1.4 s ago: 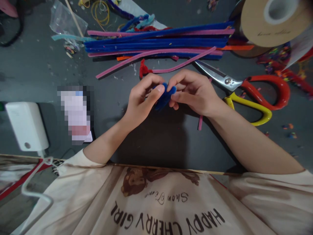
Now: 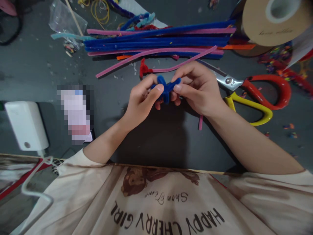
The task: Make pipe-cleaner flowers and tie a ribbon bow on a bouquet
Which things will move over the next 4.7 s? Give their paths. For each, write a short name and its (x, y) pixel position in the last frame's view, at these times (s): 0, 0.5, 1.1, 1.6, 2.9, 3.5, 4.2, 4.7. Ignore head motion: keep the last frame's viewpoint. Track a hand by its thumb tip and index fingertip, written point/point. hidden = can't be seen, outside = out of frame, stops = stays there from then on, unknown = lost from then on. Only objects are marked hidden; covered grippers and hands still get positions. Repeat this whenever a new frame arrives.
blue pipe-cleaner flower: (166, 88) (167, 88) (167, 88) (167, 89) (167, 91) (164, 101) (166, 92) (166, 102)
left hand: (167, 85)/(164, 95) (166, 87)/(167, 99) (168, 90)/(163, 103) (168, 91)/(163, 102) (169, 93)/(163, 104) (177, 99)/(153, 110) (167, 94)/(158, 107) (178, 102)/(153, 113)
right hand: (173, 86)/(172, 81) (170, 90)/(169, 82) (168, 93)/(171, 88) (167, 94)/(170, 91) (167, 92)/(170, 95) (167, 106)/(161, 110) (164, 94)/(167, 95) (167, 106)/(161, 108)

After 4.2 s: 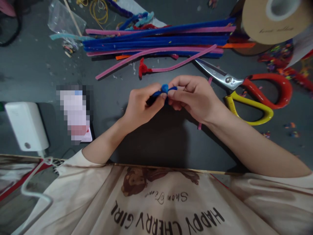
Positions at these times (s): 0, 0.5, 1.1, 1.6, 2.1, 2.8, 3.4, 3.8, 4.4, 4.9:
blue pipe-cleaner flower: (165, 92) (165, 101) (165, 92) (161, 88) (162, 88) (168, 86) (173, 90) (172, 81) (162, 84) (160, 86)
left hand: (166, 94)/(158, 106) (177, 101)/(152, 112) (166, 95)/(155, 107) (161, 86)/(155, 102) (163, 89)/(155, 104) (165, 90)/(157, 102) (159, 85)/(158, 98) (156, 87)/(162, 70) (167, 86)/(164, 88) (163, 86)/(158, 92)
right hand: (163, 94)/(167, 95) (166, 106)/(161, 108) (164, 88)/(169, 93) (169, 84)/(168, 93) (169, 85)/(172, 93) (166, 87)/(169, 87) (173, 89)/(175, 91) (171, 80)/(177, 81) (171, 81)/(177, 87) (167, 98)/(165, 100)

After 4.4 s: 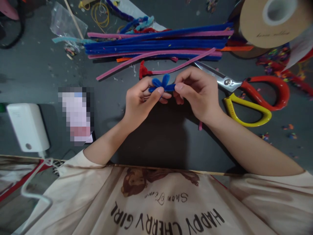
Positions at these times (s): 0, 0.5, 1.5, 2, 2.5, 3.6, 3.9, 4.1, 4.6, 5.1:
blue pipe-cleaner flower: (162, 86) (160, 88) (169, 80) (171, 87) (172, 87) (166, 90) (167, 91) (166, 90) (162, 90) (167, 82)
left hand: (167, 88)/(164, 90) (163, 88)/(158, 94) (161, 86)/(162, 93) (165, 96)/(160, 105) (159, 85)/(158, 79) (161, 87)/(164, 93) (165, 90)/(166, 92) (167, 91)/(166, 90) (164, 87)/(162, 91) (160, 85)/(158, 92)
right hand: (171, 83)/(176, 90) (167, 100)/(165, 102) (180, 79)/(182, 88) (171, 85)/(176, 97) (172, 86)/(173, 96) (173, 87)/(172, 94) (171, 85)/(172, 90) (170, 86)/(174, 92) (168, 89)/(172, 99) (173, 79)/(179, 88)

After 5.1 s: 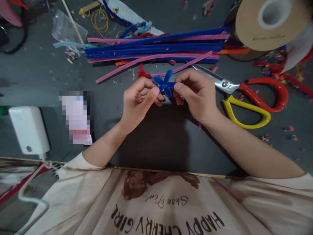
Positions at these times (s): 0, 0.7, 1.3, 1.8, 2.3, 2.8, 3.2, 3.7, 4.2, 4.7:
blue pipe-cleaner flower: (164, 85) (168, 89) (167, 89) (164, 83) (163, 89) (163, 90) (162, 89) (163, 92) (163, 88) (164, 81)
left hand: (157, 88)/(156, 94) (163, 95)/(157, 107) (161, 96)/(153, 107) (165, 91)/(159, 85) (163, 93)/(160, 84) (165, 91)/(162, 98) (163, 91)/(161, 97) (162, 95)/(162, 100) (161, 92)/(164, 93) (153, 90)/(153, 65)
right hand: (171, 83)/(177, 91) (165, 89)/(174, 100) (164, 91)/(172, 100) (170, 85)/(172, 87) (165, 88)/(173, 87) (169, 88)/(170, 86) (166, 96)/(162, 94) (167, 94)/(163, 94) (180, 81)/(174, 74) (172, 87)/(173, 88)

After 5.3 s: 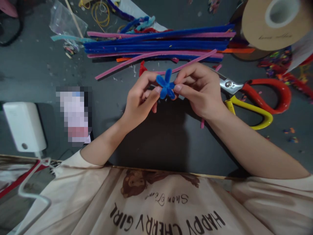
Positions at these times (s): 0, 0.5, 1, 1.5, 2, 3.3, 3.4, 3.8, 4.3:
blue pipe-cleaner flower: (166, 86) (169, 95) (168, 96) (173, 88) (173, 93) (166, 89) (163, 87) (162, 88) (163, 91)
left hand: (164, 90)/(165, 87) (168, 94)/(166, 99) (170, 97)/(164, 100) (167, 90)/(164, 97) (169, 90)/(165, 96) (169, 94)/(169, 86) (165, 88)/(165, 87) (165, 88)/(162, 91) (170, 92)/(163, 94)
right hand: (172, 87)/(176, 83) (167, 96)/(167, 91) (167, 97)/(165, 96) (169, 91)/(173, 88) (172, 96)/(170, 93) (167, 92)/(171, 89) (173, 86)/(171, 86) (170, 88)/(173, 90) (172, 86)/(173, 92)

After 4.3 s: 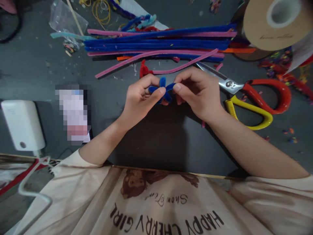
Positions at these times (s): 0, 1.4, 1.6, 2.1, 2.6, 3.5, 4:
blue pipe-cleaner flower: (164, 90) (171, 98) (171, 98) (168, 89) (170, 89) (170, 86) (167, 88)
left hand: (171, 91)/(164, 93) (170, 99)/(165, 103) (170, 98)/(165, 103) (169, 89)/(162, 95) (161, 85)/(161, 95) (161, 84)/(155, 99) (160, 82)/(154, 96)
right hand: (173, 85)/(174, 91) (171, 97)/(172, 101) (170, 96)/(172, 101) (168, 92)/(166, 94) (167, 93)/(168, 91) (172, 87)/(171, 87) (169, 92)/(172, 95)

